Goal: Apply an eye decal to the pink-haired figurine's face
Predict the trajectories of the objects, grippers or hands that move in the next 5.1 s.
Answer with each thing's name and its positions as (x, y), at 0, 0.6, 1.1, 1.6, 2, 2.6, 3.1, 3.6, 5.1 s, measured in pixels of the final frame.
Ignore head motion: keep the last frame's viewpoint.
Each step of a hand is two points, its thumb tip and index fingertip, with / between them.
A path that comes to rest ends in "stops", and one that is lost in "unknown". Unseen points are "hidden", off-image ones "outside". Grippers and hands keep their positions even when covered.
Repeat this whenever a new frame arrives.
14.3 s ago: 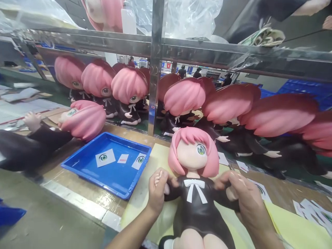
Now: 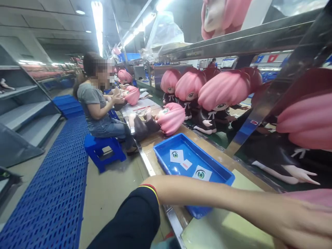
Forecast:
green eye decal on white backing paper: (176, 156) (179, 158) (175, 157) (190, 151) (198, 152) (204, 155) (207, 163) (213, 166) (253, 199)

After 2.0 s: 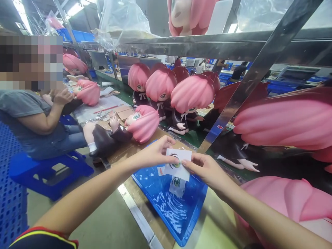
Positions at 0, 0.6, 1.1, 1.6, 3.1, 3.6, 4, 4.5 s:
green eye decal on white backing paper: (177, 164) (184, 167) (187, 176) (193, 179) (231, 212) (237, 222) (239, 225) (240, 226)
left hand: (179, 162)/(175, 146) (179, 155)/(175, 146) (181, 159)/(176, 145) (184, 161)/(179, 146) (232, 185)/(223, 162) (230, 188)/(228, 168) (237, 202)/(229, 172) (237, 199)/(230, 174)
right hand: (180, 160)/(181, 164) (184, 160)/(186, 164) (183, 165)/(183, 169) (187, 167)/(187, 169) (235, 191)/(231, 197) (233, 196)/(229, 200) (236, 200)/(231, 203) (235, 201)/(229, 204)

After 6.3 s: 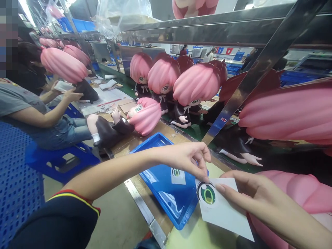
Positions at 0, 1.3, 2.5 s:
green eye decal on white backing paper: (222, 205) (215, 194) (263, 222)
left hand: (212, 189)/(208, 161) (205, 172)/(196, 153) (261, 210)/(238, 181)
right hand: (213, 182)/(216, 190) (198, 190)/(203, 187) (286, 216)/(263, 214)

